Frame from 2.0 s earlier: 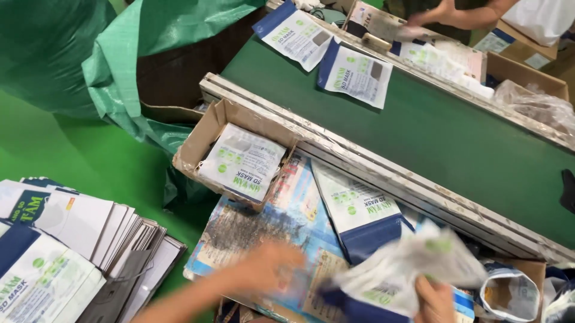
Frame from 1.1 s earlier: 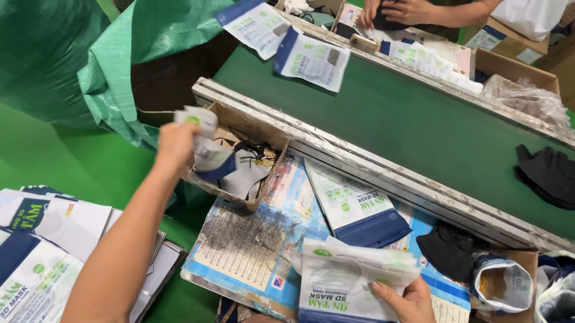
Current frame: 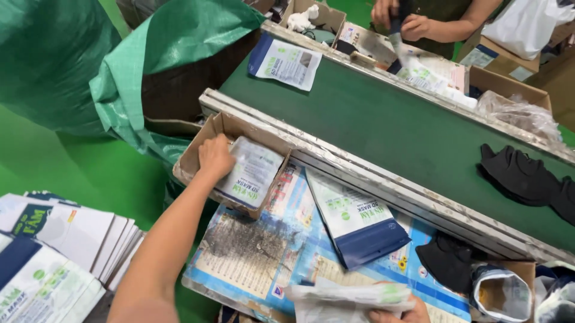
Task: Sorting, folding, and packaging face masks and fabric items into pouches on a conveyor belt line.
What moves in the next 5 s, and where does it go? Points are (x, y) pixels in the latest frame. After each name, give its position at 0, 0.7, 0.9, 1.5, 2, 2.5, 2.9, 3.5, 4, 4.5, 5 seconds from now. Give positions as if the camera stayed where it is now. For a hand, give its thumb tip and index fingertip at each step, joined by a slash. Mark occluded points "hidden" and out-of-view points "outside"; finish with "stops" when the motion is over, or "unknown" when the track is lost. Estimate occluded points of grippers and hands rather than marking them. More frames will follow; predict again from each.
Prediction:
bundle of white and blue empty mask pouches: (349, 303) (344, 299) (350, 302) (339, 290) (255, 178) (360, 186) (359, 265) (340, 282) (343, 306) (371, 268) (331, 252)
crumpled white and blue mask pouch: (249, 175) (246, 172) (240, 151) (239, 139) hidden hidden hidden hidden hidden hidden hidden
left hand: (236, 162)/(222, 144) (228, 154)/(222, 147) (220, 122)/(217, 122) (220, 112)/(213, 110) (204, 166)/(199, 155) (219, 183)/(205, 163) (306, 236)/(302, 167) (327, 280)/(329, 267) (322, 273)/(324, 278) (341, 274)/(367, 254) (349, 265)/(349, 245)
right hand: (373, 315)/(373, 290) (365, 310)/(368, 289) (373, 313)/(373, 289) (366, 292)/(365, 274) (279, 161)/(277, 150) (385, 180)/(389, 158) (392, 261)/(393, 237) (348, 296)/(356, 270) outside/(377, 310) (377, 284)/(374, 264) (327, 305)/(346, 266)

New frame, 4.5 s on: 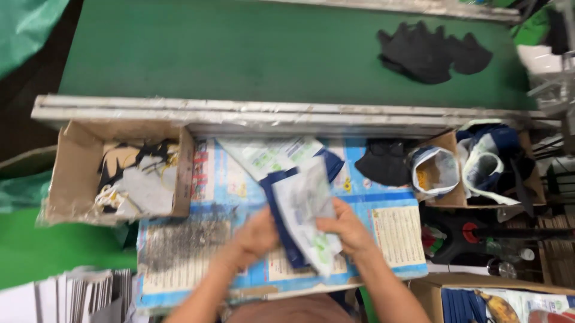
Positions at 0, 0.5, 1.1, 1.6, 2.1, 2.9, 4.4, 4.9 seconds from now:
bundle of white and blue empty mask pouches: (304, 215) (261, 217) (292, 272) (271, 250) (270, 224) (232, 214) (85, 163) (138, 179)
left hand: (266, 245)/(293, 205) (284, 220)/(281, 199) (301, 289)/(303, 281) (282, 264)/(281, 252) (291, 236)/(291, 230) (244, 211)/(246, 208) (102, 180)/(60, 146) unknown
right hand: (317, 223)/(310, 205) (278, 267)/(281, 224) (412, 181)/(408, 173) (433, 175)/(429, 170) (296, 218)/(290, 210) (324, 243)/(324, 238) (300, 267)/(296, 257) (318, 220)/(312, 208)

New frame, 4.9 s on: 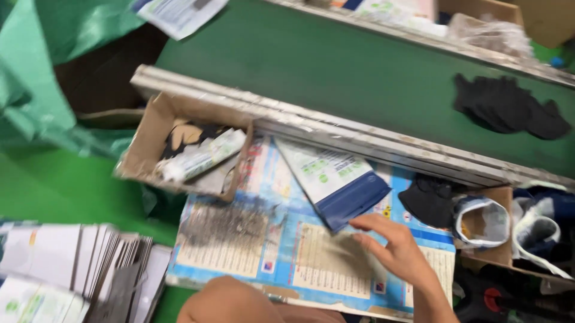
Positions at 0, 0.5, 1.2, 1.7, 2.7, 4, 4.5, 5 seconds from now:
white and blue mask pouch: (334, 181) (334, 181) (334, 181) (334, 181) (331, 181) (329, 215) (317, 285) (355, 296)
stack of black face masks: (494, 104) (488, 97) (337, 237) (342, 298) (367, 258) (389, 287) hidden hidden
right hand: (356, 238)/(351, 225) (414, 111)/(451, 77) (353, 265)/(355, 230) (359, 297)/(361, 283) (353, 279)/(354, 252) (359, 262)/(359, 251) (342, 300)/(342, 285) (365, 296)/(365, 289)

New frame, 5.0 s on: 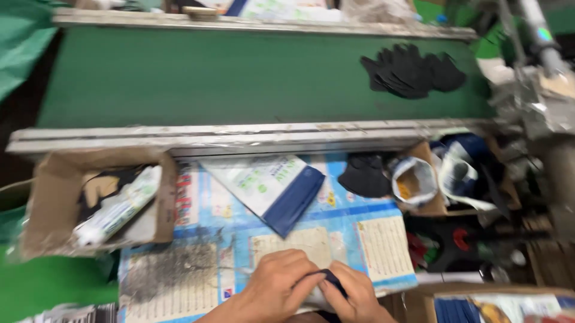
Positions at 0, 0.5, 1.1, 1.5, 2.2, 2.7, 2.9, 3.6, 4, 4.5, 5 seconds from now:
white and blue mask pouch: (310, 289) (302, 268) (87, 57) (87, 57) (87, 57) (87, 57) (87, 57) (87, 57) (87, 57) (87, 57) hidden
stack of black face masks: (398, 72) (398, 72) (406, 47) (354, 53) (381, 246) (291, 251) (303, 281) (315, 291) (346, 213) (330, 205) (345, 251)
white and blue mask pouch: (268, 188) (268, 188) (268, 188) (268, 188) (268, 188) (268, 188) (268, 188) (268, 188) (264, 185) (277, 193) (279, 212)
left hand: (320, 279)/(315, 276) (294, 255)/(291, 249) (167, 185)/(176, 186) (220, 226)/(209, 213) (252, 265)/(277, 249) (289, 286)/(288, 249) (296, 292)/(298, 266) (286, 294)/(303, 263) (281, 201)/(280, 193) (293, 210)/(291, 209) (305, 256)/(298, 247)
right hand: (321, 285)/(321, 277) (337, 278)/(338, 276) (340, 87)/(364, 47) (357, 86)/(355, 66) (351, 292)/(331, 253) (297, 282)/(295, 250) (305, 280)/(300, 255) (306, 281)/(294, 252) (327, 226)/(321, 219) (312, 223)/(311, 211) (322, 249)/(321, 241)

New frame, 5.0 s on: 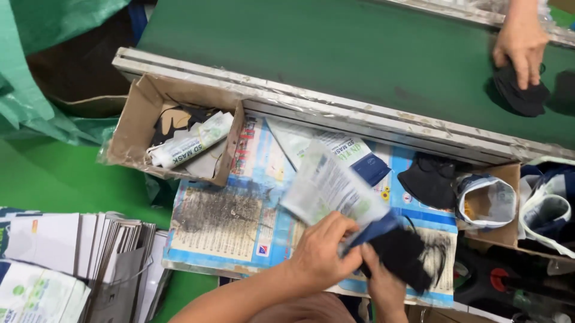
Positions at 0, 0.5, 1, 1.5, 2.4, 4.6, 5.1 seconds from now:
stack of black face masks: (402, 256) (383, 269) hidden hidden hidden hidden hidden
white and blue mask pouch: (337, 196) (330, 257) (329, 271) (344, 269) (339, 262) hidden hidden
left hand: (359, 246)/(355, 234) (353, 239)/(344, 220) (360, 264)/(361, 261) (354, 258)/(347, 255) (342, 242)/(335, 236) unknown
right hand: (366, 246)/(366, 238) (355, 284)/(359, 256) (343, 274)/(345, 256) (351, 263)/(352, 261) (378, 273)/(379, 272) (393, 103)/(419, 79) (388, 110)/(414, 77)

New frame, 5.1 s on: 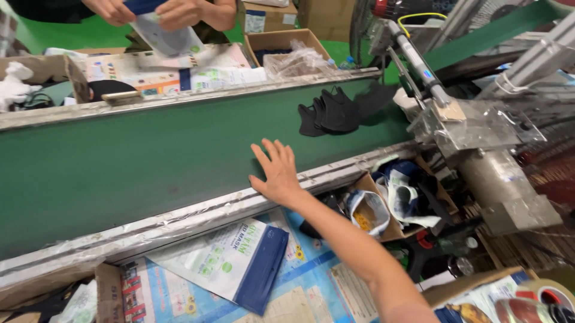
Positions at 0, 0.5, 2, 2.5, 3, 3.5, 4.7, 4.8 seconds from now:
stack of black face masks: (330, 114) (324, 108) outside outside (314, 293) (312, 287) (257, 288) (259, 296)
white and blue mask pouch: (229, 262) (229, 262) (229, 262) (229, 262) (235, 263) (229, 265) (206, 284) (214, 267)
right hand: (251, 177)/(255, 144) (319, 127)/(320, 109) outside outside (303, 299)/(294, 291) (302, 296)/(300, 292) (256, 292)/(252, 283) (268, 300)/(270, 281)

